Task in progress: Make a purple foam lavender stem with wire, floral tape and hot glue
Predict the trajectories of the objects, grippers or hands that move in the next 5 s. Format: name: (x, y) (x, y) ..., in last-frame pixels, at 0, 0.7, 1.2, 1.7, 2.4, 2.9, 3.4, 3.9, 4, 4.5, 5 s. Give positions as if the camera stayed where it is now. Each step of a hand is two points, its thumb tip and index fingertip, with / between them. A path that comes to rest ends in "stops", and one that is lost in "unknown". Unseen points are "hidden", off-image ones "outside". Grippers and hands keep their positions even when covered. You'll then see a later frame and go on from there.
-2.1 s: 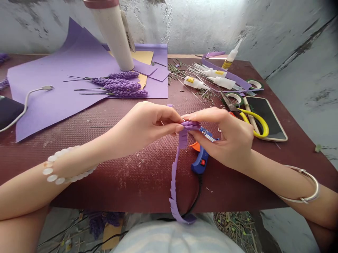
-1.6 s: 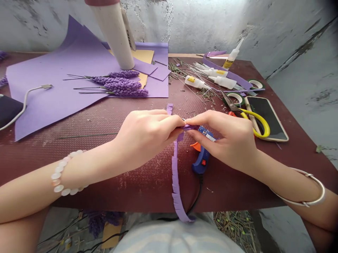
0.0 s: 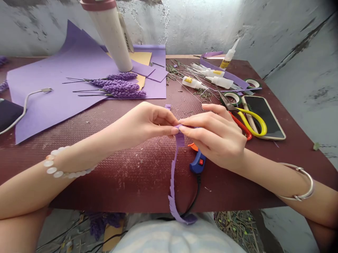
wire lavender stem with fringed purple foam strip: (180, 132) (179, 128) (178, 130) (179, 131) (178, 129) (177, 129) (177, 127) (178, 124) (178, 123) (178, 129) (178, 131)
left hand: (178, 131)/(181, 133) (176, 128)/(176, 125) (179, 133)/(186, 134) (181, 129)/(183, 129) (176, 129)/(176, 117) (181, 129)/(178, 120) (174, 129)/(172, 123) (176, 116)/(175, 121) (176, 115)/(172, 126) (179, 134)/(179, 137) (180, 134)/(183, 138)
right hand: (188, 132)/(182, 137) (185, 128)/(182, 126) (186, 127)/(181, 127) (188, 129)/(181, 126) (185, 127)/(182, 127) (187, 133)/(179, 134) (182, 130)/(176, 125) (185, 124)/(182, 123) (186, 123)/(183, 122) (185, 125)/(181, 126) (186, 125)/(179, 127)

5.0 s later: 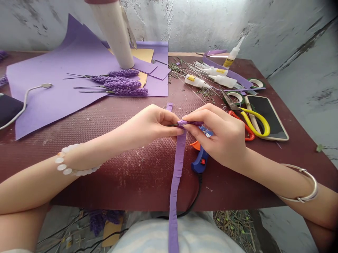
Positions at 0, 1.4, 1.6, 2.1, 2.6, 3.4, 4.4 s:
left hand: (184, 133)/(186, 137) (183, 126)/(187, 132) (183, 126)/(184, 129) (180, 132)/(177, 134) (183, 135)/(184, 136) (184, 132)/(188, 137) (180, 126)/(179, 130)
right hand: (190, 124)/(183, 125) (191, 131)/(184, 130) (188, 128)/(184, 112) (188, 127)/(184, 129) (188, 125)/(184, 129) (193, 128)/(184, 132) (189, 128)/(182, 124)

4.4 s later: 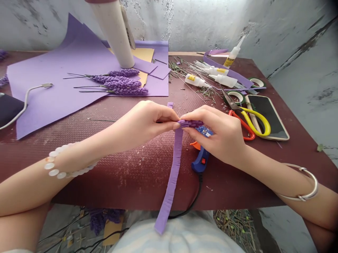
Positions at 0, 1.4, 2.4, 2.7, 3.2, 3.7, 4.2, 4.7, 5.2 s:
left hand: (180, 125)/(179, 130) (174, 126)/(175, 130) (178, 121)/(179, 119) (177, 124)/(176, 126) (180, 129)/(179, 135) (174, 125)/(171, 125) (181, 129)/(177, 130) (182, 127)/(179, 137) (183, 130)/(180, 136)

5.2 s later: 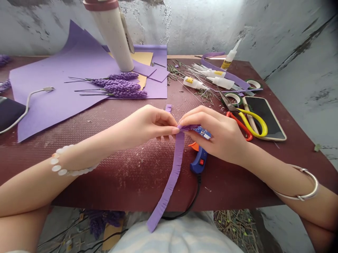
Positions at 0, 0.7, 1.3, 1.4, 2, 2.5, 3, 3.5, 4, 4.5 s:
left hand: (181, 132)/(178, 138) (179, 132)/(178, 135) (180, 130)/(182, 142) (180, 132)/(179, 145) (176, 132)/(171, 136) (182, 130)/(174, 140) (181, 132)/(176, 145) (176, 133)/(173, 134) (182, 130)/(174, 140) (181, 131)/(181, 140)
right hand: (189, 132)/(181, 129) (187, 132)/(180, 130) (191, 132)/(179, 132) (193, 133)/(180, 135) (182, 131)/(179, 130) (182, 131)/(181, 131) (187, 132)/(181, 134) (182, 134)/(180, 130) (184, 131)/(182, 128) (188, 132)/(183, 133)

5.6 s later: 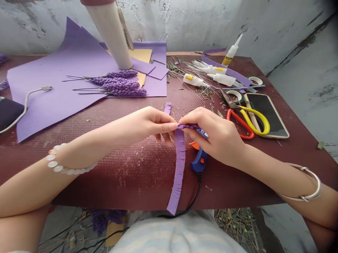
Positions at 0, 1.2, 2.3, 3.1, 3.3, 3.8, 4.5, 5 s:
left hand: (180, 128)/(178, 140) (180, 126)/(177, 142) (178, 123)/(175, 131) (178, 130)/(175, 132) (176, 130)/(174, 132) (181, 129)/(180, 141) (177, 128)/(173, 129) (181, 130)/(177, 140)
right hand: (188, 128)/(181, 129) (187, 128)/(180, 128) (186, 126)/(182, 123) (184, 134)/(177, 122) (184, 129)/(180, 127) (186, 127)/(181, 128) (185, 127)/(181, 124) (190, 127)/(184, 130)

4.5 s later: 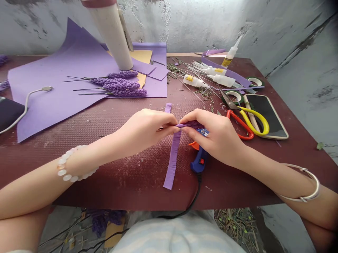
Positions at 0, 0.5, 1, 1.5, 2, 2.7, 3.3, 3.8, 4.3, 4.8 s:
left hand: (176, 129)/(173, 130) (181, 131)/(177, 141) (178, 131)/(174, 133) (181, 127)/(179, 140) (175, 124)/(177, 124) (178, 126)/(175, 136) (173, 126)/(172, 127) (177, 131)/(177, 133) (179, 131)/(176, 136) (174, 133)/(174, 132)
right hand: (184, 128)/(181, 125) (190, 127)/(184, 131) (184, 130)/(181, 127) (187, 128)/(182, 128) (185, 132)/(182, 116) (184, 130)/(181, 128) (183, 133)/(179, 121) (187, 130)/(183, 130) (187, 130)/(181, 128) (183, 131)/(180, 130)

